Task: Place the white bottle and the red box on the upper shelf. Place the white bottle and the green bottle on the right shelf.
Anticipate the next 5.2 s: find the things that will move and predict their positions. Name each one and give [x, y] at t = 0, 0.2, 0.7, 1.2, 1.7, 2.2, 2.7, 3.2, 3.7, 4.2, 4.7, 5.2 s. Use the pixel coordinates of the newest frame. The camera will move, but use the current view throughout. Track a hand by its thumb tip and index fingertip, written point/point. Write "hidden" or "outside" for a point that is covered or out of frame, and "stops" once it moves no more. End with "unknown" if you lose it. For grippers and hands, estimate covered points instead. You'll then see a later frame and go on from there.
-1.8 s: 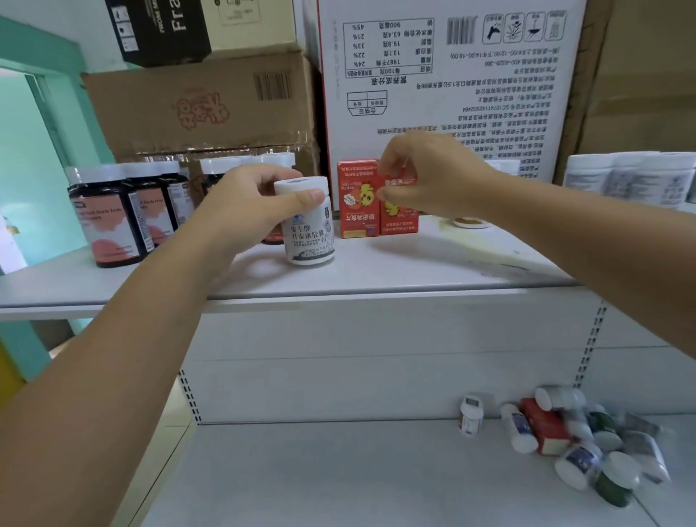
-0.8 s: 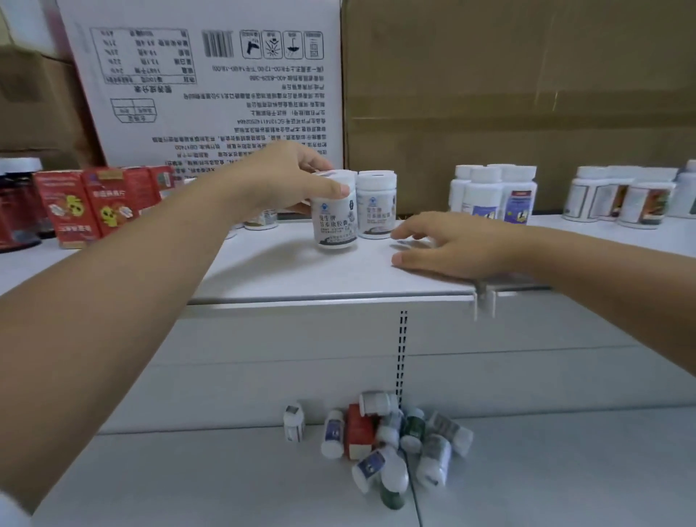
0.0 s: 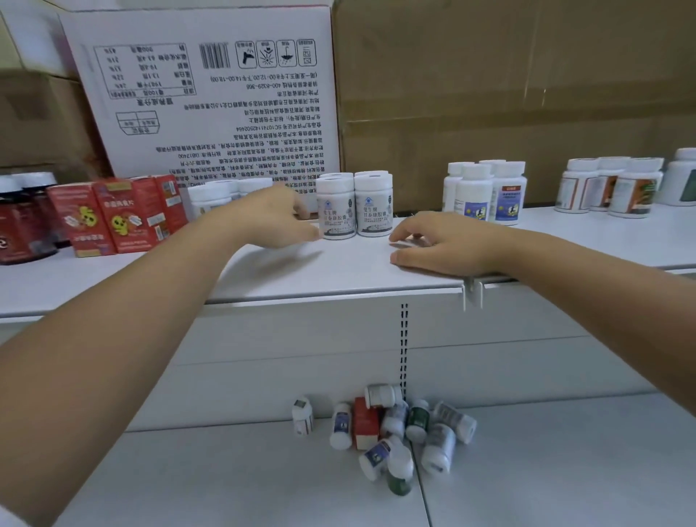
small white bottle with orange and green label: [302, 416] [302, 416] [302, 416] [302, 416] [300, 408] [319, 423] [351, 429] [569, 299] [685, 182] [587, 194] [609, 190] [603, 184]
large green-label bottle: [400, 472] [400, 472] [400, 472] [400, 472] [396, 468] [397, 439] [445, 453] [694, 331] outside outside outside outside
left hand: [323, 228]/[303, 230] [295, 250]/[290, 233] [190, 423]/[192, 386] [272, 485]/[268, 462] [314, 416]/[299, 403] [313, 406]/[335, 410] [354, 394]/[376, 405] [645, 253]/[625, 261] outside [636, 181]/[612, 171] [655, 191]/[633, 201] outside
right hand: [389, 253]/[387, 241] [396, 252]/[393, 234] [429, 438]/[435, 385] [401, 490]/[413, 464] [389, 473]/[395, 451] [386, 410]/[391, 410] [436, 425]/[415, 427] outside/[664, 282] outside outside outside outside

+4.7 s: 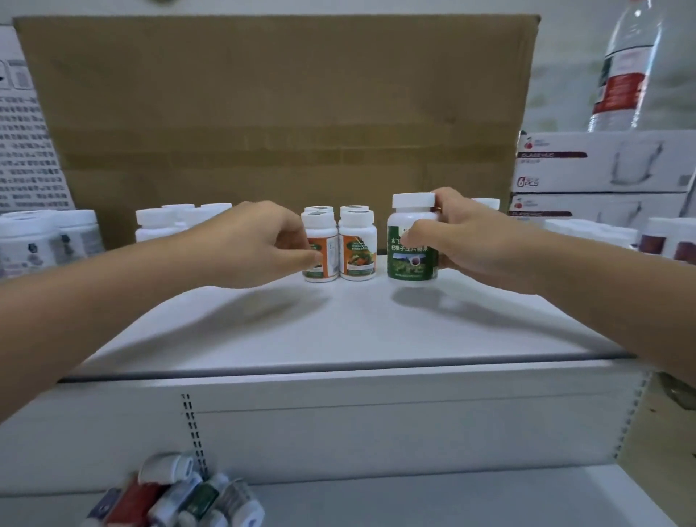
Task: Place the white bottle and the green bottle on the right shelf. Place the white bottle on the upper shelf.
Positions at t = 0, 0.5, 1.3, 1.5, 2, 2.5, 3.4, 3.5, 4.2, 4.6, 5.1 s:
large green-label bottle: [412, 237] [496, 236] stops
white bottle with blue label: [100, 509] [100, 509] [100, 509] [100, 509] [100, 509] [100, 509] [99, 515] [80, 523] outside outside [86, 264]
white bottle with blue label: outside outside outside outside outside outside outside outside outside outside [169, 255]
left hand: [322, 254]/[301, 265] [485, 286]/[465, 277] [475, 291]/[450, 281] [430, 306]/[408, 291] outside outside [110, 503]/outside [85, 510]/outside outside outside [99, 257]/[104, 240]
right hand: [397, 236]/[402, 217] [487, 241]/[490, 211] [518, 220]/[526, 179] [491, 261]/[475, 238] outside/[213, 404] outside outside outside outside outside [145, 245]/[179, 226]

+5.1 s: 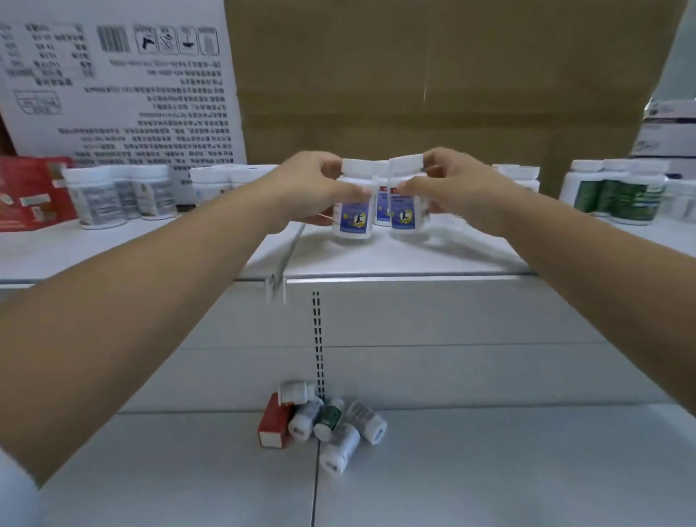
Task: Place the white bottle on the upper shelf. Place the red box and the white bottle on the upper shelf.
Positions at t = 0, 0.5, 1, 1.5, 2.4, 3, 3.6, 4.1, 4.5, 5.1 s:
red box with yellow cartoon: [275, 420] [275, 420] [275, 420] [275, 420] [275, 418] [256, 409] [174, 412] [107, 320] [267, 218] [480, 204]
white bottle with orange and green label: [296, 392] [296, 392] [296, 392] [296, 392] [296, 392] [296, 390] [236, 423] [176, 349] [344, 243] [553, 205]
left hand: [372, 194]/[369, 181] [362, 223]/[348, 196] [306, 216]/[317, 206] [86, 367]/[118, 323] [268, 417]/[257, 413] [245, 409]/[254, 412] [156, 393]/[163, 387] [27, 307]/[97, 279] [242, 189]/[263, 185] [514, 186]/[472, 170]
right hand: [395, 187]/[404, 173] [398, 212]/[408, 183] [407, 222]/[416, 211] [358, 378]/[381, 339] [303, 415]/[306, 404] [289, 394]/[300, 387] [222, 384]/[229, 395] [154, 289]/[171, 295] [333, 195]/[321, 200] [548, 176]/[546, 165]

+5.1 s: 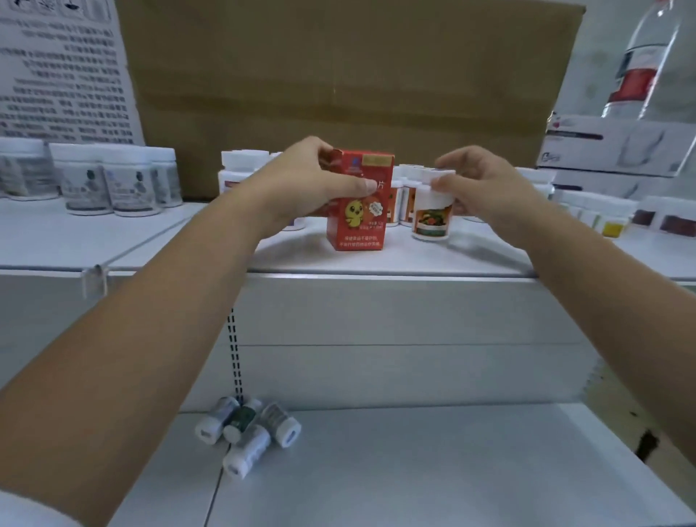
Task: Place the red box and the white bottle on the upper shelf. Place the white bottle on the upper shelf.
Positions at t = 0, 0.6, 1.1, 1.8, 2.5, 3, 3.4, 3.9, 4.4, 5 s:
red box with yellow cartoon: [360, 201] [352, 194] outside outside outside outside outside outside stops
left hand: [381, 183]/[352, 165] [364, 171]/[338, 148] outside outside outside outside outside outside outside outside
right hand: [429, 177]/[430, 166] [414, 187]/[418, 153] [3, 253]/[67, 198] outside outside outside outside outside outside outside

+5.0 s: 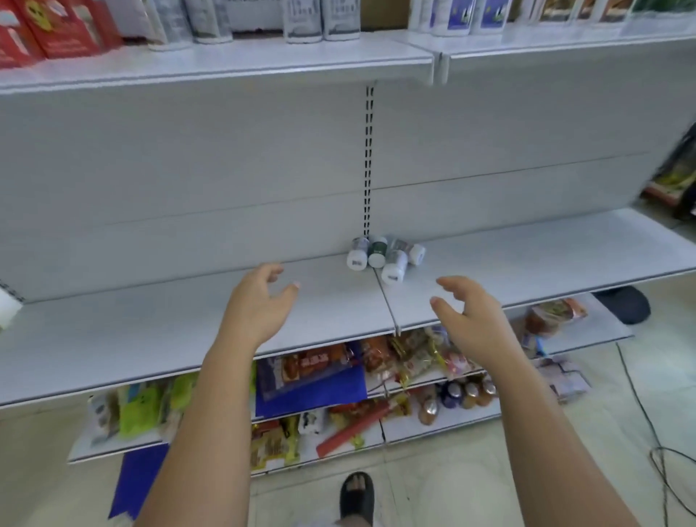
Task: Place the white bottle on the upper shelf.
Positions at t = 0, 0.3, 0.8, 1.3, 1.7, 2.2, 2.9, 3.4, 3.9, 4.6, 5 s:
white bottle with gold-trimmed label: [358, 253] [358, 253] [358, 248] [352, 252] [387, 223] [449, 141] [374, 37] outside [215, 22] [211, 22] [192, 12]
white bottle with blue logo and gray label: [395, 266] [395, 266] [393, 261] [415, 243] [465, 215] [570, 115] outside outside [295, 4] [293, 2] outside
left hand: [294, 283]/[284, 270] [339, 257]/[330, 250] [366, 254]/[348, 256] [360, 237]/[347, 233] [396, 190]/[395, 196] [502, 83]/[499, 98] outside outside outside outside outside
right hand: [433, 296]/[436, 275] [421, 270]/[425, 262] [387, 274]/[403, 257] [427, 228]/[424, 234] [468, 167]/[460, 187] [584, 80]/[541, 85] outside outside [286, 1]/outside [283, 5]/outside outside

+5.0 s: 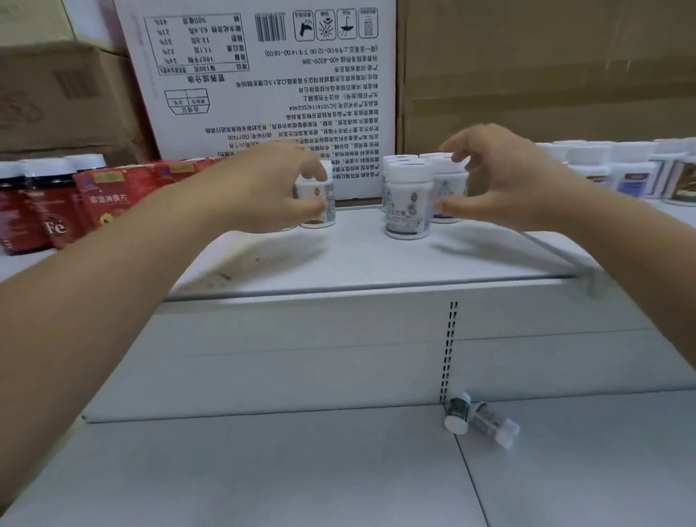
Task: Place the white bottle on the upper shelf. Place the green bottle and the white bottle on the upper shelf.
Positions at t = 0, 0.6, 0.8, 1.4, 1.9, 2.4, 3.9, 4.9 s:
small green-label bottle: [458, 413] [458, 413] [458, 413] [458, 413] [461, 417] [493, 434] [232, 217] [556, 191]
white bottle with gold-trimmed label: [495, 425] [495, 425] [495, 425] [495, 425] [503, 419] [610, 435] [308, 206] hidden
left hand: [327, 198]/[325, 172] [451, 403]/[412, 348] [474, 490]/[438, 441] [457, 424]/[441, 411] [479, 418]/[463, 429] [538, 461]/[525, 438] [235, 200]/[222, 189] [623, 183]/[596, 149]
right hand: [436, 203]/[441, 150] outside outside [533, 452]/[538, 423] [498, 432]/[514, 421] [622, 410]/[588, 397] [294, 202]/[298, 168] [599, 264]/[588, 217]

